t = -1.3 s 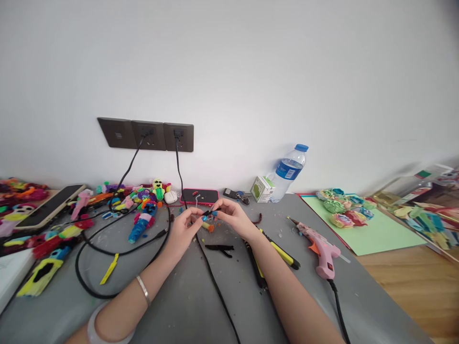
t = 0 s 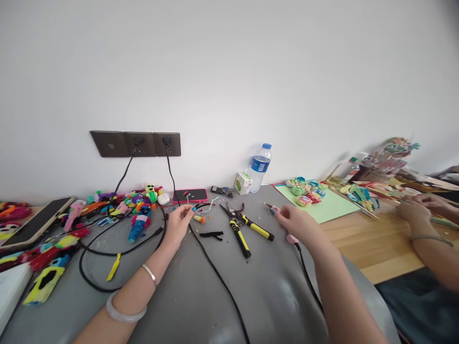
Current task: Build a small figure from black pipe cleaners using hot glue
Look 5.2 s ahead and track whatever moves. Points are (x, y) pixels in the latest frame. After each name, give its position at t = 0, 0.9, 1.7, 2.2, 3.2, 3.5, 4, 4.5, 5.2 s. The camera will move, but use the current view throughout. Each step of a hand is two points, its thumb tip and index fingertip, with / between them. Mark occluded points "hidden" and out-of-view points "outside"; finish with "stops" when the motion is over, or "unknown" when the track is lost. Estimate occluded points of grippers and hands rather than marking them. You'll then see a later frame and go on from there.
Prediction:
pink hot glue gun: (283, 216) (290, 189) (231, 200) (227, 204) (227, 204) (227, 204) (227, 204) (236, 195) (232, 199)
short black pipe cleaner: (202, 205) (201, 204) (200, 203) (199, 205) (200, 205) (200, 205) (200, 205) (202, 205) (215, 217)
left hand: (196, 209)/(194, 210) (195, 209)/(193, 209) (195, 208)/(194, 210) (195, 209)/(194, 210) (196, 209)/(195, 212) (196, 209)/(196, 212) (195, 209)/(195, 212) (195, 209)/(195, 212) (207, 219)/(205, 221)
right hand: (275, 215)/(280, 221) (285, 200)/(286, 200) (229, 211)/(224, 217) (227, 215)/(223, 222) (225, 216)/(228, 225) (225, 216)/(229, 225) (227, 216)/(226, 224) (234, 204)/(227, 209) (222, 216)/(222, 209)

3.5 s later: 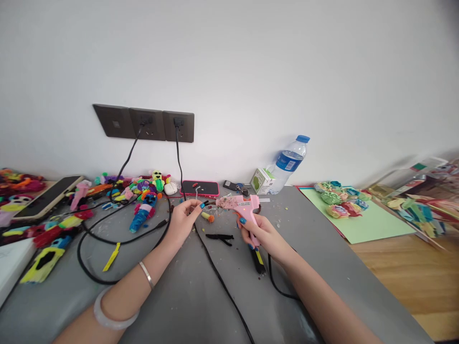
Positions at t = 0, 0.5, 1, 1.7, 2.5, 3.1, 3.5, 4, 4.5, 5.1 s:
pink hot glue gun: (242, 206) (243, 207) (256, 198) (249, 201) stops
short black pipe cleaner: (209, 201) (209, 201) (211, 201) (225, 217) (226, 218) stops
left hand: (204, 206)/(203, 208) (203, 205)/(202, 208) (203, 206)/(202, 208) (216, 219)/(213, 220) (214, 221)/(215, 219) (214, 221)/(218, 222) stops
right hand: (238, 220)/(241, 230) (240, 220)/(238, 228) (252, 207)/(241, 211) (233, 219)/(234, 209) stops

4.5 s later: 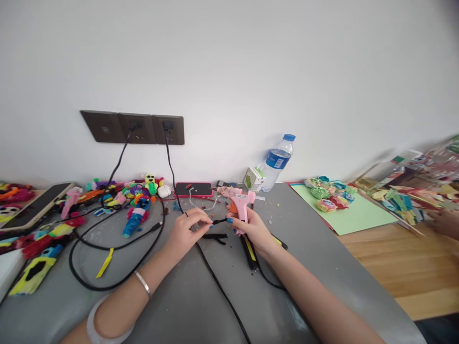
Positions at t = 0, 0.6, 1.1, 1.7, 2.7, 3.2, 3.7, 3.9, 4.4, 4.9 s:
pink hot glue gun: (240, 200) (239, 200) (240, 200) (240, 200) (239, 200) (239, 200) (240, 201) (239, 200) (242, 198) (251, 196)
right hand: (226, 217)/(227, 208) (226, 219)/(227, 209) (226, 219)/(227, 209) (225, 220)/(226, 209) (225, 221)/(226, 209) (225, 220)/(226, 210) (225, 220)/(226, 209) (226, 217)/(226, 209) (234, 207)/(230, 209) (244, 205)/(236, 206)

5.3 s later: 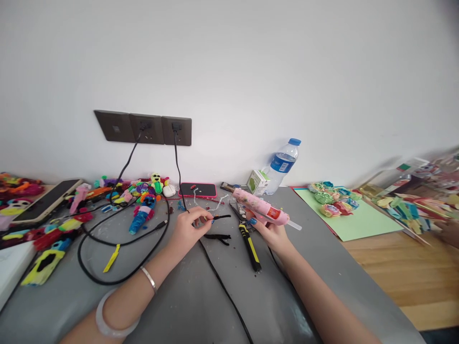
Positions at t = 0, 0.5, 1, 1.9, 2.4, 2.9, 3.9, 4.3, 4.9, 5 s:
pink hot glue gun: (260, 206) (262, 209) (259, 206) (248, 200) (248, 200) (246, 201) (243, 204) (245, 205) (242, 213) (242, 213)
right hand: (249, 217)/(247, 218) (247, 216)/(242, 211) (245, 215)/(245, 210) (238, 209)/(238, 214) (237, 209)/(234, 209) (235, 211)/(234, 212) (233, 219)/(231, 212) (236, 215)/(234, 212) (250, 210)/(243, 209) (250, 210)/(243, 209)

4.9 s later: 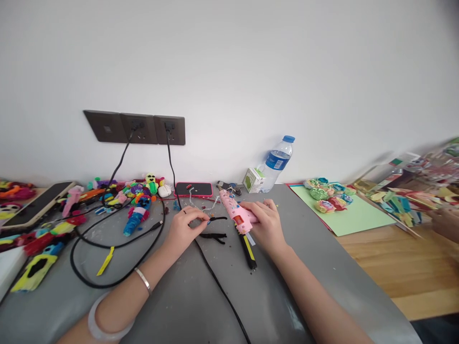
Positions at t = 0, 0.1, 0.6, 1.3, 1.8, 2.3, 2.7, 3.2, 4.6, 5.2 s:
pink hot glue gun: (237, 211) (237, 211) (239, 208) (252, 195) (248, 195) (241, 199) (240, 200) (240, 199) (235, 206) (235, 206)
short black pipe cleaner: (217, 218) (217, 218) (218, 218) (212, 209) (218, 217) (219, 219) (220, 220) (221, 221) (224, 237) (224, 236)
left hand: (204, 218)/(208, 221) (204, 218)/(208, 221) (203, 218)/(208, 221) (200, 213)/(203, 214) (204, 219)/(208, 221) (204, 220)/(209, 222) (205, 221)/(210, 224) (201, 214)/(205, 217) (194, 208)/(198, 209) (194, 209)/(197, 210)
right hand: (245, 208)/(238, 208) (245, 208)/(238, 207) (243, 209)/(239, 207) (240, 205)/(241, 199) (236, 207)/(235, 201) (228, 217)/(228, 207) (228, 220)/(228, 208) (229, 218)/(229, 208) (232, 232)/(228, 223) (232, 232)/(228, 222)

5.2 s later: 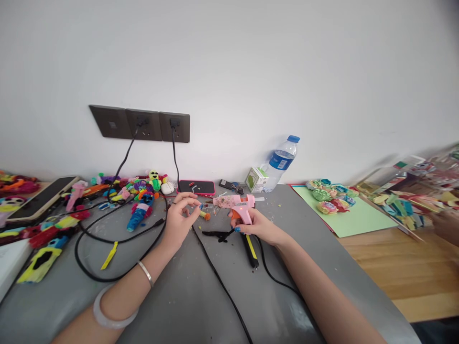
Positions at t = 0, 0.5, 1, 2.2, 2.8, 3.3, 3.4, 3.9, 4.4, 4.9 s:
pink hot glue gun: (239, 204) (241, 203) (249, 198) (257, 192) (256, 193) (255, 191) (255, 192) (253, 193) stops
short black pipe cleaner: (227, 234) (228, 233) (232, 225) (237, 217) (237, 218) (236, 219) (235, 219) (234, 220) (234, 219) (229, 218)
left hand: (197, 206)/(201, 208) (197, 205)/(200, 207) (199, 207)/(202, 209) (206, 224)/(209, 228) (205, 222)/(208, 226) (203, 225)/(205, 229) (203, 225)/(205, 229) (203, 223)/(205, 227) (200, 222)/(203, 226) (208, 216)/(214, 219)
right hand: (235, 231)/(231, 220) (236, 229)/(232, 217) (241, 219)/(238, 210) (245, 213)/(245, 203) (245, 213)/(244, 204) (245, 214)/(242, 204) (244, 214)/(241, 203) (242, 215)/(240, 205) (243, 215)/(240, 204) (238, 215)/(237, 204)

